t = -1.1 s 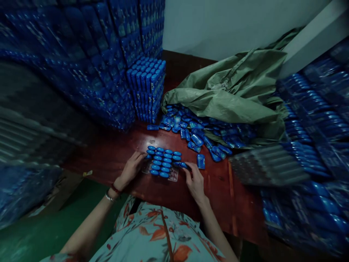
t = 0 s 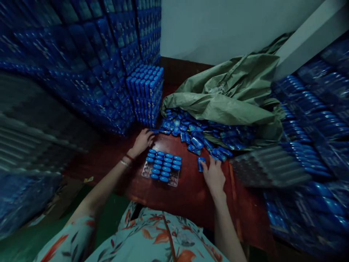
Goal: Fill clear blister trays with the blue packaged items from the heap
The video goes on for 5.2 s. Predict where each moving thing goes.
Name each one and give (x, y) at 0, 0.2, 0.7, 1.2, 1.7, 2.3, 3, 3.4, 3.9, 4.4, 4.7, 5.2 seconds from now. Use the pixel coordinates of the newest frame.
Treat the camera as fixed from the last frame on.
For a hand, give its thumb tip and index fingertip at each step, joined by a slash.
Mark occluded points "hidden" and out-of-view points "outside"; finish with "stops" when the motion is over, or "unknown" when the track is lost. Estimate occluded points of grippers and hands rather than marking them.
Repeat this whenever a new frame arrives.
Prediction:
blue packaged item: (154, 132) (155, 132) (131, 160) (147, 165) stops
blue packaged item: (201, 164) (198, 165) (180, 173) (175, 173) stops
blue packaged item: hidden hidden hidden hidden hidden (182, 133) (164, 137) (129, 165) (147, 167) (146, 168) stops
blue packaged item: hidden hidden hidden hidden hidden (188, 162) (193, 179) (193, 181) (183, 181) (178, 178) (176, 179) (174, 176)
left hand: (153, 136)/(154, 133) (155, 134)/(156, 131) (128, 163)/(130, 158) (143, 167)/(148, 164) (148, 169)/(155, 166) (181, 138)/(183, 136) (162, 141)/(167, 135) (129, 163)/(128, 157) (141, 172)/(148, 169) (140, 172)/(149, 170) (139, 180)/(148, 174) (144, 175)/(149, 175)
right hand: (201, 160)/(207, 155) (196, 169)/(199, 162) (183, 177)/(180, 171) (182, 177)/(172, 173) (183, 171)/(178, 167) (194, 163)/(191, 163) (195, 182)/(191, 171) (193, 180)/(191, 172) (186, 183)/(187, 179) (183, 185)/(179, 177) (183, 187)/(172, 180) (182, 182)/(168, 176)

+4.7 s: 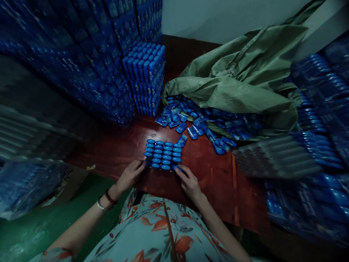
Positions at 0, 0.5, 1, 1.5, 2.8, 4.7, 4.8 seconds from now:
clear blister tray: (162, 158) (162, 158) (162, 158) (162, 158) (160, 158) (135, 37) (135, 37)
blue packaged item: hidden hidden (161, 121) (163, 122) (144, 166) hidden hidden
blue packaged item: (182, 140) (182, 140) (182, 140) (189, 151) (174, 168) hidden hidden
left hand: (140, 169)/(149, 163) (144, 164)/(150, 164) (145, 150)/(148, 148) (164, 122)/(164, 118) (142, 171)/(150, 169) (147, 110)/(142, 100) (153, 123)/(154, 118)
right hand: (184, 176)/(173, 169) (183, 171)/(169, 165) (192, 158)/(181, 149) (191, 155)/(187, 150) (178, 171)/(170, 168) (178, 34)/(169, 40) (175, 65)/(169, 72)

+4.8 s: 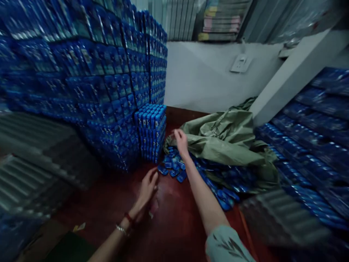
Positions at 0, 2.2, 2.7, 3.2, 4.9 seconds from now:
green woven sack: (221, 140) (214, 133) (215, 132) (210, 136) (204, 168)
left hand: (158, 172)/(158, 166) (205, 144)/(193, 129) (204, 125)/(205, 124) (201, 120)/(201, 120) unknown
right hand: (175, 130)/(171, 132) (222, 100)/(218, 107) (212, 134)/(213, 119) (209, 136)/(208, 135) (203, 170)/(200, 173)

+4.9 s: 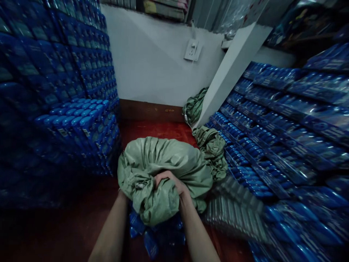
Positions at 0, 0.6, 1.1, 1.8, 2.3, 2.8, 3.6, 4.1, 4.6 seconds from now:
green woven sack: (164, 175) (173, 155) (177, 146) (170, 147) (170, 147) (176, 155) stops
clear blister tray: hidden hidden hidden hidden hidden (236, 211) (248, 224) (248, 251) outside

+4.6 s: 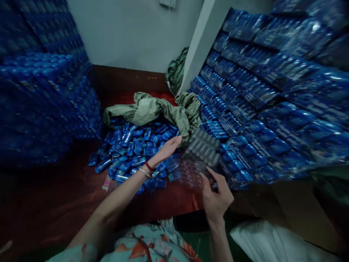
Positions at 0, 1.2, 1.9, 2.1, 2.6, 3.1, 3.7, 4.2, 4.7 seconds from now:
clear blister tray: (190, 173) (93, 211) stops
blue packaged item: hidden (121, 179) (121, 179) (119, 182) (106, 180) (102, 192) (104, 195) (100, 193) (86, 194)
blue packaged item: hidden (136, 183) (141, 180) (144, 178) (131, 184) (117, 189) (110, 191) (105, 189) (102, 190)
left hand: (183, 140)/(186, 139) (110, 199)/(115, 199) (118, 183)/(113, 177) (121, 185)/(119, 173) (108, 183)/(110, 177) (105, 196)/(108, 188) (105, 204)/(112, 194) (110, 198)/(114, 195) (115, 182)/(119, 177)
right hand: (204, 176)/(206, 169) (139, 188)/(142, 184) (144, 180)/(145, 178) (148, 176)/(149, 173) (138, 185)/(136, 181) (138, 191)/(124, 189) (136, 192)/(123, 190) (125, 195)/(119, 193) (131, 178)/(129, 169)

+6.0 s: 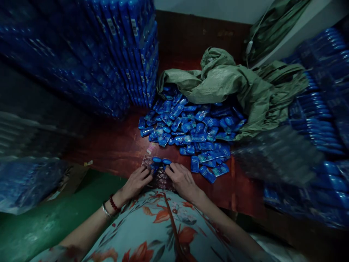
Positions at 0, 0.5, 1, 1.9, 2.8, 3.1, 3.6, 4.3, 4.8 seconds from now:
blue packaged item: (154, 167) (157, 163) (157, 163) (154, 159) stops
blue packaged item: hidden hidden hidden (160, 131) (154, 133) (141, 140) (144, 162) (151, 162) (151, 160)
blue packaged item: hidden hidden hidden (200, 149) (200, 153) (185, 161) (167, 171) (161, 165) (161, 162)
left hand: (148, 178)/(155, 175) (155, 170)/(163, 166) (156, 168)/(162, 166) (161, 142)/(165, 130) (152, 140)/(161, 133) (136, 145)/(138, 140) (142, 171)/(151, 163) (147, 170)/(156, 166) (149, 167)/(158, 163)
right hand: (172, 173)/(165, 172) (165, 166)/(161, 166) (173, 168)/(163, 159) (191, 155)/(190, 146) (194, 149)/(193, 146) (185, 166)/(183, 158) (167, 174)/(164, 166) (167, 169)/(163, 163) (160, 165)/(159, 164)

